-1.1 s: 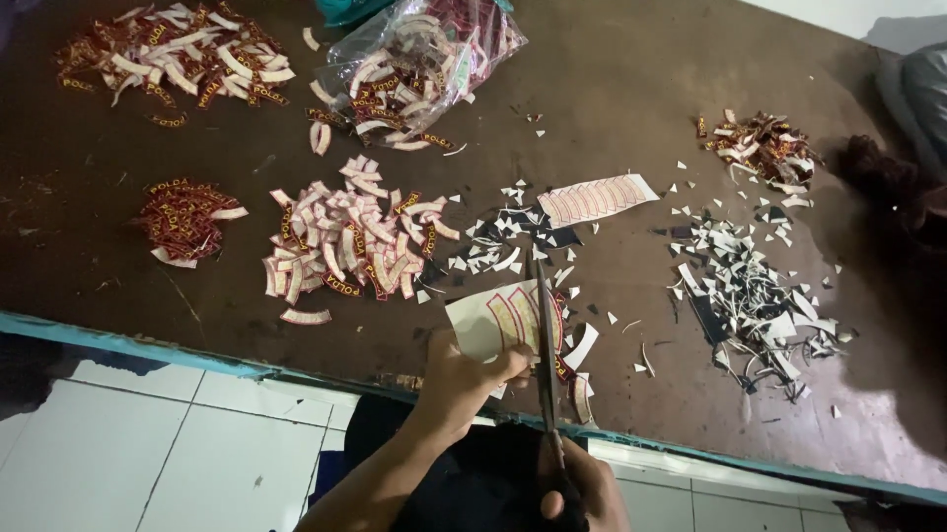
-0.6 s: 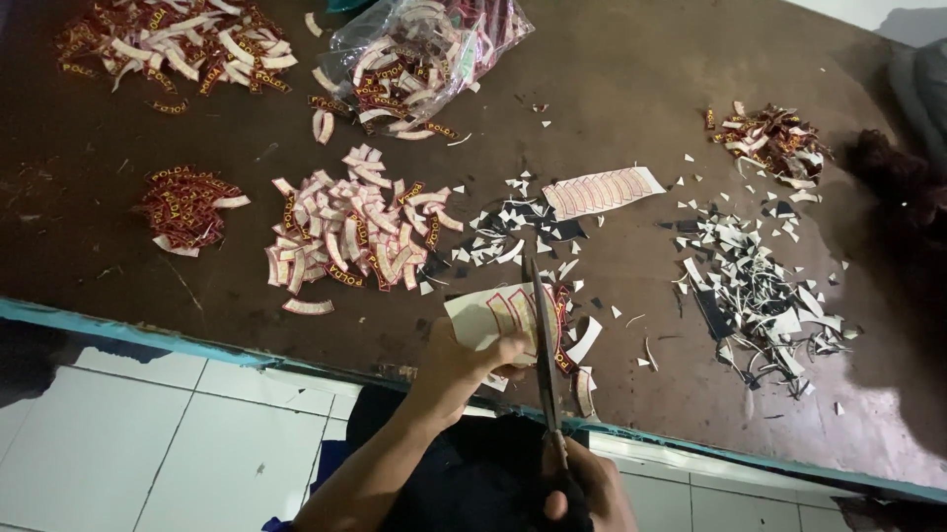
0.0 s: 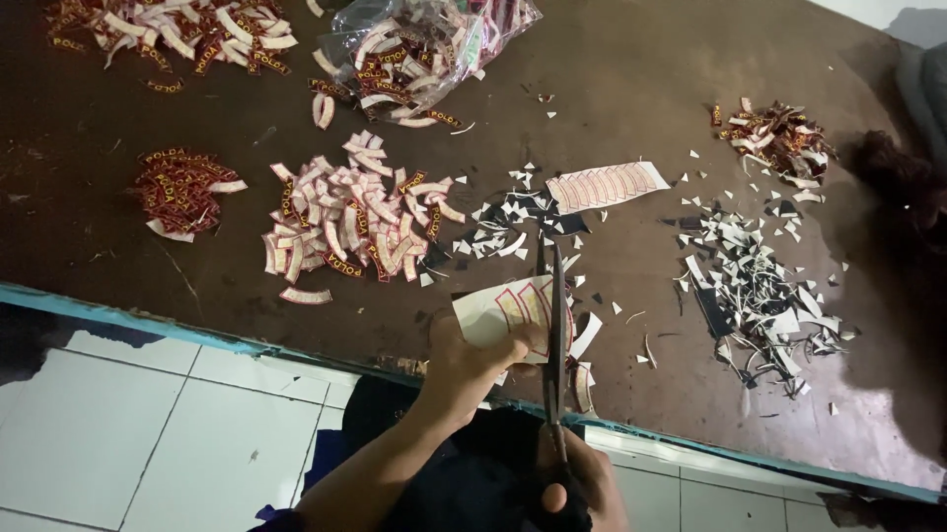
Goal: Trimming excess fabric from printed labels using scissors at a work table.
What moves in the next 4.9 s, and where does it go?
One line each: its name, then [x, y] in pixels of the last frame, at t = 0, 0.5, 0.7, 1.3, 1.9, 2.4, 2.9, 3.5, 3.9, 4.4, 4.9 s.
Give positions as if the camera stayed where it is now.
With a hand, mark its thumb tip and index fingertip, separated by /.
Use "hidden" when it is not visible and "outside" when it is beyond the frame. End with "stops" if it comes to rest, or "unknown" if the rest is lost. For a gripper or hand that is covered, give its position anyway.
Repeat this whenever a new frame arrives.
large black-handled scissors: [555, 384] [557, 385] [558, 385] [560, 382] [558, 381] [560, 374] [561, 365] [567, 390] [539, 402] [535, 397] [535, 393]
white sheet of red-outlined curved labels: [506, 316] [506, 320] [504, 321] [512, 330] [508, 331] [510, 334] [506, 322] [500, 288] [492, 289] stops
left hand: [536, 333]/[500, 362] [528, 338]/[529, 343] [527, 338]/[526, 346] [531, 346]/[536, 347] [529, 339]/[530, 337] [530, 342]/[526, 350] [530, 322]/[500, 352] [508, 317]/[512, 309] [512, 316]/[510, 313] [511, 325]/[509, 336] [511, 326]/[509, 325]
right hand: [553, 486]/[556, 478] [549, 479]/[563, 484] [548, 479]/[565, 484] [562, 486]/[561, 478] [555, 476]/[552, 478] [557, 468]/[554, 469] [548, 444]/[556, 451] [544, 475]/[545, 474] [539, 503]/[531, 491] [529, 499]/[525, 484] [531, 493]/[525, 477]

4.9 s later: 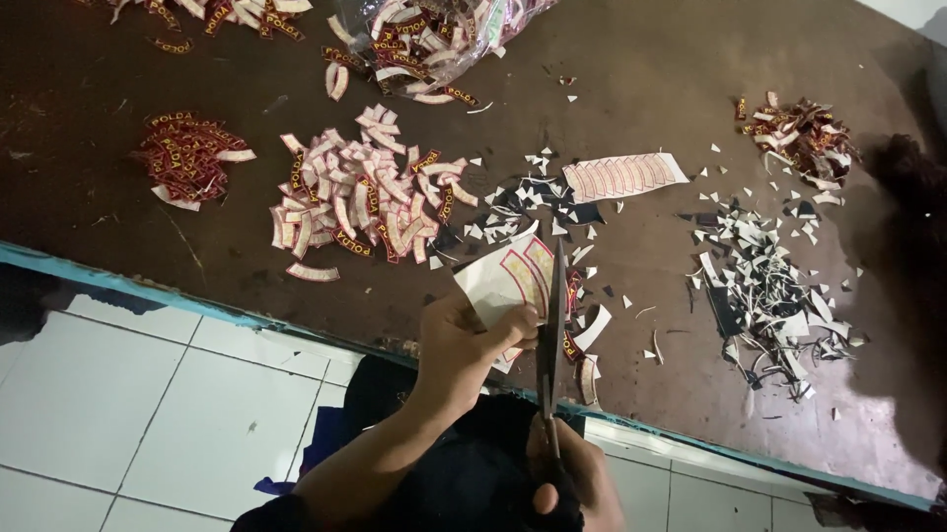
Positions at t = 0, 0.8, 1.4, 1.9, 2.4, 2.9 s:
white sheet of red-outlined curved labels: [509, 281] [510, 287] [508, 286] [513, 291] [519, 300] [522, 319]
left hand: [532, 315]/[529, 314] [530, 325]/[532, 317] [525, 321]/[531, 314] [532, 330]/[531, 330] [540, 332]/[533, 334] [545, 333]/[528, 351]
right hand: [544, 486]/[533, 468] [554, 490]/[547, 474] [539, 478]/[543, 472] [541, 473]/[546, 471] [547, 477]/[554, 471] [556, 484]/[558, 480]

